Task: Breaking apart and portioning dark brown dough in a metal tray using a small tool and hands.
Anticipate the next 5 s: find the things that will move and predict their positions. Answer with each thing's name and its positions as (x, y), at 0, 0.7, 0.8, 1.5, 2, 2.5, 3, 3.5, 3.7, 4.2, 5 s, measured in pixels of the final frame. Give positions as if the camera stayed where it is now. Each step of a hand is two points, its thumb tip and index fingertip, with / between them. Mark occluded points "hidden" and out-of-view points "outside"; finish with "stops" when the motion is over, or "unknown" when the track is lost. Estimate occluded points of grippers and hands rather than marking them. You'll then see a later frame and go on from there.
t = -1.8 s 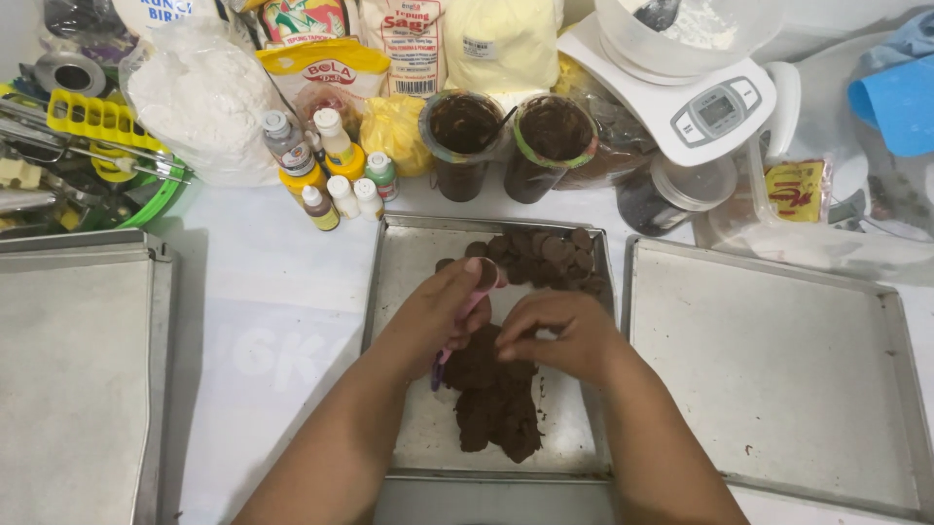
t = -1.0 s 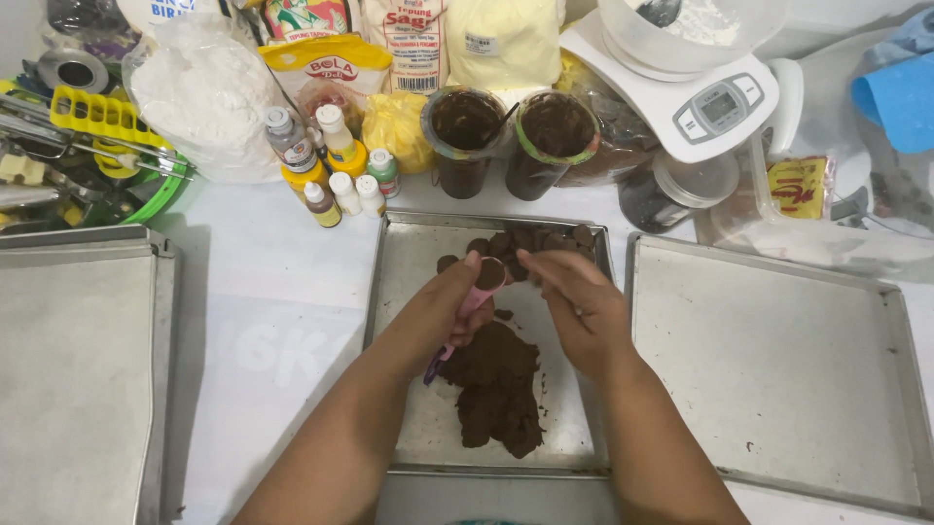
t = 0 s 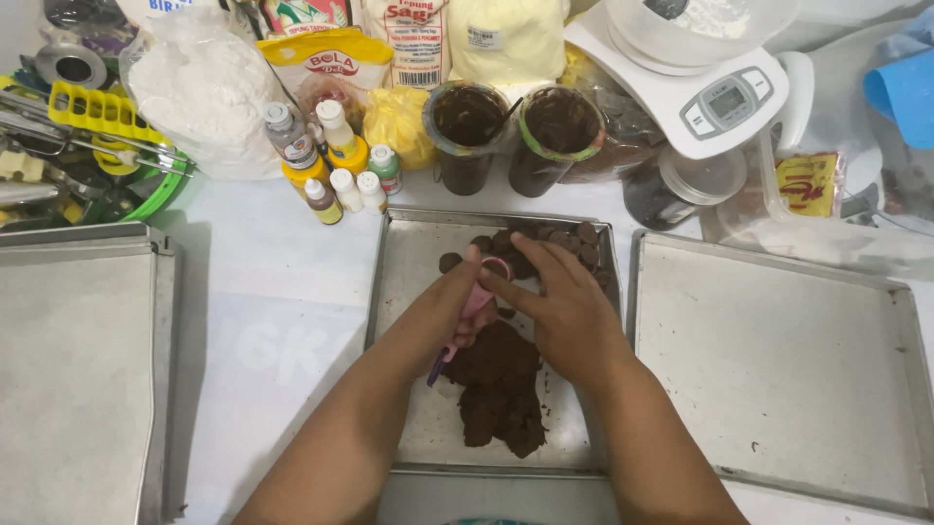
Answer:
pink measuring spoon with purple ring: (474, 302) (469, 302) (469, 303) (470, 305) (472, 301) (483, 296) (437, 270) (438, 268) (440, 269) stops
small brown dough portion: (493, 271) (487, 270) (484, 269) (486, 270) (488, 271) (505, 292) (493, 242) (481, 242) stops
left hand: (476, 240)/(503, 291) (481, 254)/(504, 272) (477, 256)/(501, 268) (467, 258)/(501, 304) (468, 241)/(493, 311) (494, 259)/(518, 290) (419, 223)/(459, 227) (423, 224)/(461, 228) (428, 224)/(464, 228) (431, 226)/(466, 229) (435, 227)/(472, 233)
right hand: (537, 282)/(483, 269) (547, 282)/(497, 263) (541, 283)/(493, 266) (539, 285)/(491, 258) (539, 298)/(488, 263) (522, 308)/(499, 284) (519, 295)/(509, 245) (518, 299)/(492, 287) (514, 318)/(496, 312) (491, 321)/(472, 317) (492, 325)/(482, 318)

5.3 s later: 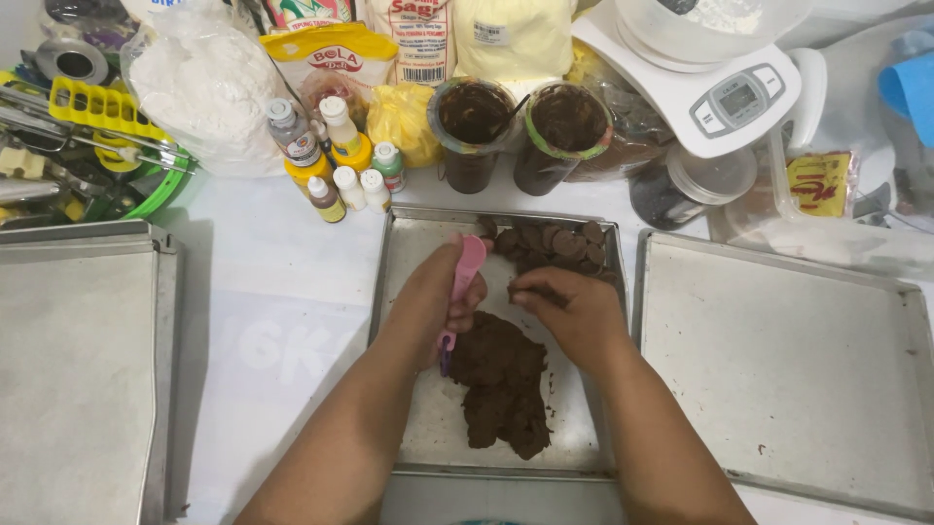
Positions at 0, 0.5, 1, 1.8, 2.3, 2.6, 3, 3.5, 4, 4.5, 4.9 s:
pink measuring spoon with purple ring: (461, 284) (484, 321) (476, 309) (477, 306) (474, 302) (461, 292) (462, 291) (463, 293) (471, 304) (472, 306) (479, 306)
small brown dough portion: (515, 293) (507, 292) (493, 281) (494, 276) (490, 271) (471, 258) (473, 260) (475, 260) (489, 274) (489, 273) (497, 278)
left hand: (458, 237)/(495, 254) (500, 260)/(517, 312) (478, 235)/(501, 298) (478, 244)/(512, 293) (474, 244)/(494, 303) (452, 231)/(505, 263) (456, 233)/(505, 258) (458, 234)/(505, 260) (479, 242)/(498, 291) (479, 243)/(499, 296) (482, 248)/(502, 299)
right hand: (517, 291)/(514, 278) (514, 296)/(508, 277) (504, 316)/(491, 283) (519, 303)/(501, 268) (538, 301)/(505, 266) (520, 319)/(485, 318) (502, 346)/(489, 338) (509, 328)/(506, 321) (529, 304)/(495, 283) (530, 301)/(485, 281) (548, 289)/(507, 254)

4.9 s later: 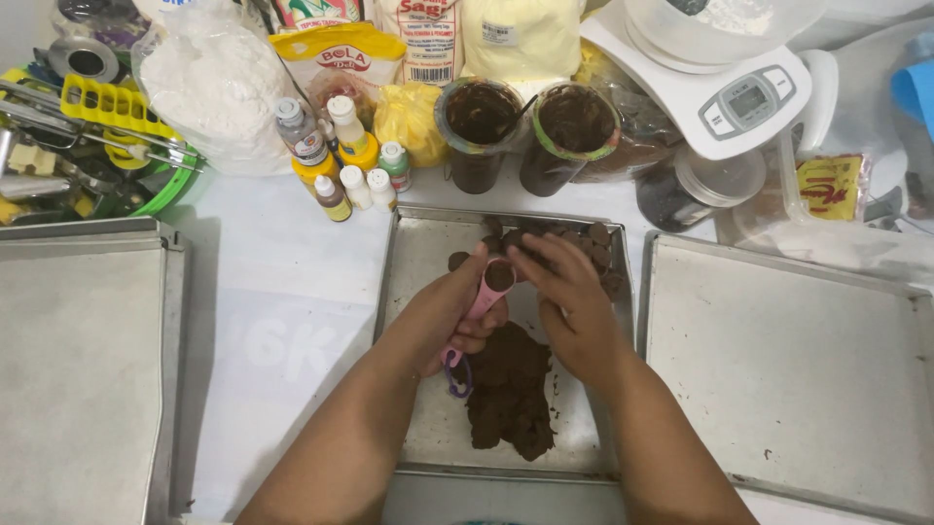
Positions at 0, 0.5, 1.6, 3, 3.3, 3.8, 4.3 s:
pink measuring spoon with purple ring: (482, 303) (480, 307) (482, 305) (496, 293) (441, 268) (432, 264) (432, 264)
small brown dough portion: (499, 276) (499, 279) (499, 276) (519, 299) (524, 279) (512, 240) (512, 240)
left hand: (485, 245)/(504, 297) (491, 239)/(506, 295) (481, 246)/(507, 296) (501, 258)/(520, 296) (428, 225)/(463, 223) (413, 218)/(448, 212) (413, 219)/(449, 213)
right hand: (550, 287)/(510, 251) (542, 294)/(493, 284) (552, 287)/(502, 267) (536, 318)/(509, 296) (538, 285)/(521, 271) (531, 291)/(515, 255) (481, 357)/(471, 334)

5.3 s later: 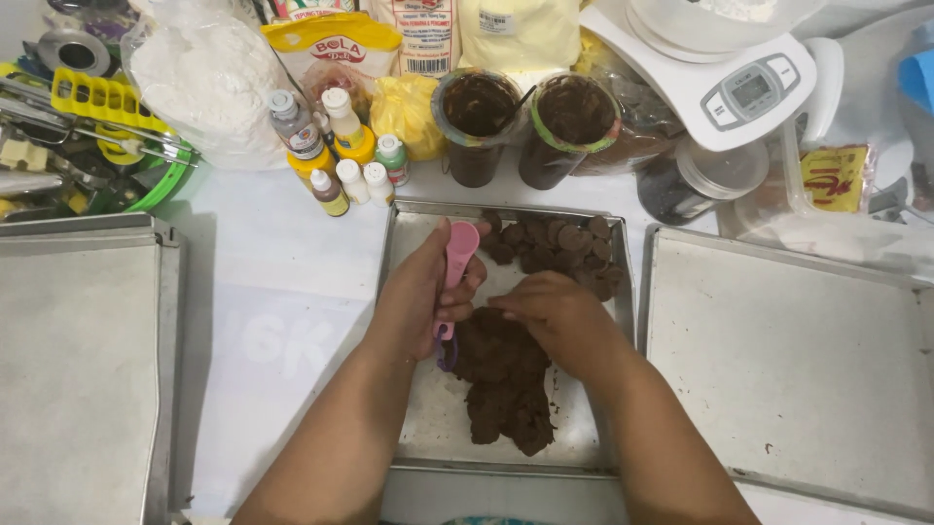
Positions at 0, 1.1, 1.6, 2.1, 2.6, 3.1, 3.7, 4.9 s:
pink measuring spoon with purple ring: (454, 273) (477, 300) (476, 301) (478, 302) (483, 308) (484, 309) (491, 329) (483, 307)
small brown dough portion: (496, 311) (528, 267) (495, 268) (494, 272) (502, 283) (506, 281) (515, 305) (500, 277)
left hand: (444, 219)/(493, 230) (488, 239)/(514, 288) (483, 243)/(500, 292) (483, 241)/(507, 291) (491, 241)/(513, 296) (493, 237)/(512, 296) (519, 265)/(524, 326) (478, 248)/(505, 305)
right hand: (503, 309)/(491, 302) (535, 278)/(545, 249) (524, 289)/(495, 280) (540, 291)/(499, 273) (552, 285)/(503, 276) (551, 285)/(500, 280) (508, 304)/(514, 299) (563, 283)/(509, 263)

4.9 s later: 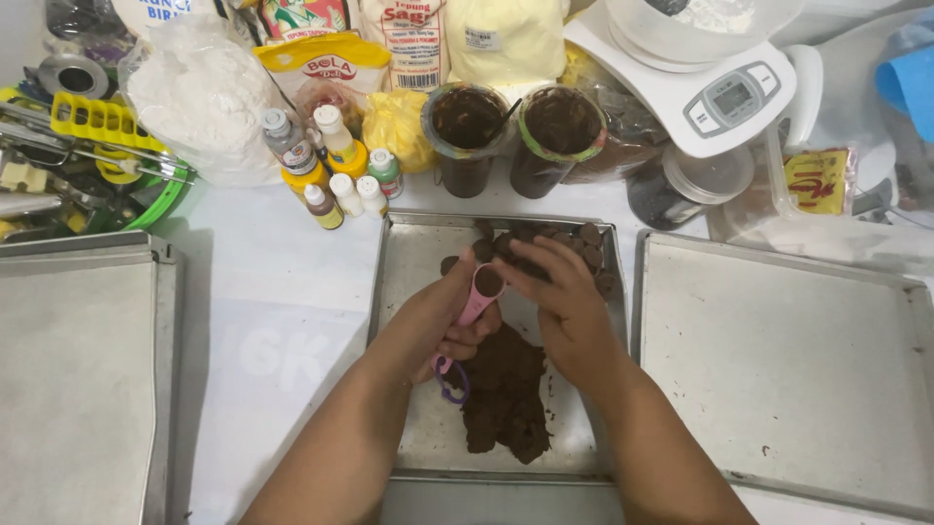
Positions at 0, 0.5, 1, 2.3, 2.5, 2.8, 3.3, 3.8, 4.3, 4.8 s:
pink measuring spoon with purple ring: (473, 309) (474, 310) (471, 308) (438, 269) (418, 256) (407, 250) (405, 249) (413, 253) (415, 257) (423, 258)
large lump of dark brown dough: (502, 391) (502, 391) (502, 391) (502, 391) (502, 391) (502, 391) (485, 378) stops
small brown dough portion: (489, 280) (493, 283) (485, 280) (466, 269) (447, 251) (426, 224) stops
left hand: (467, 252)/(494, 308) (471, 237)/(513, 302) (459, 241)/(507, 287) (475, 265)/(457, 235) (436, 243)/(419, 232) (430, 231)/(420, 227) (430, 228)/(423, 219) (437, 230)/(430, 220) (440, 233)/(435, 221) (448, 235)/(446, 223)
right hand: (550, 285)/(497, 265) (552, 284)/(507, 252) (543, 297)/(485, 270) (516, 308)/(480, 268) (535, 282)/(505, 255) (531, 283)/(501, 264) (504, 321)/(465, 316) (525, 318)/(493, 323) (539, 333)/(517, 334) (531, 321)/(511, 317)

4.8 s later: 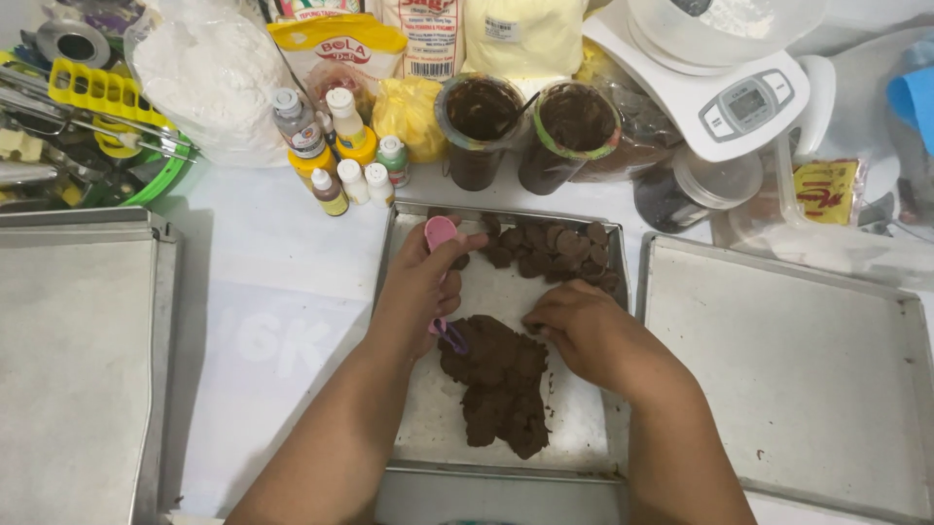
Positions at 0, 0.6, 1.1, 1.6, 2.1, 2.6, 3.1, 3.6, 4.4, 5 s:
pink measuring spoon with purple ring: (441, 258) (447, 262) (465, 285) (484, 315) (483, 309) (485, 314) (483, 312) (490, 317) (487, 307) (483, 310)
small brown dough portion: (533, 325) (529, 338) (535, 297) (506, 289) (500, 282) (509, 285) (503, 277) (509, 290) (506, 278) (500, 281)
left hand: (470, 236)/(464, 223) (477, 243)/(471, 229) (486, 249)/(493, 244) (501, 256)/(508, 299) (494, 239)/(517, 284) (506, 264)/(532, 278) (501, 262)/(524, 257) (496, 246)/(512, 307) (479, 248)/(519, 290) (481, 249)/(515, 293)
right hand: (545, 326)/(524, 321) (537, 355)/(522, 331) (542, 301)/(529, 291) (530, 292)/(507, 277) (562, 287)/(516, 273) (573, 284)/(529, 251) (562, 302)/(507, 278) (557, 297)/(507, 280) (553, 297)/(507, 271) (555, 305)/(505, 275)

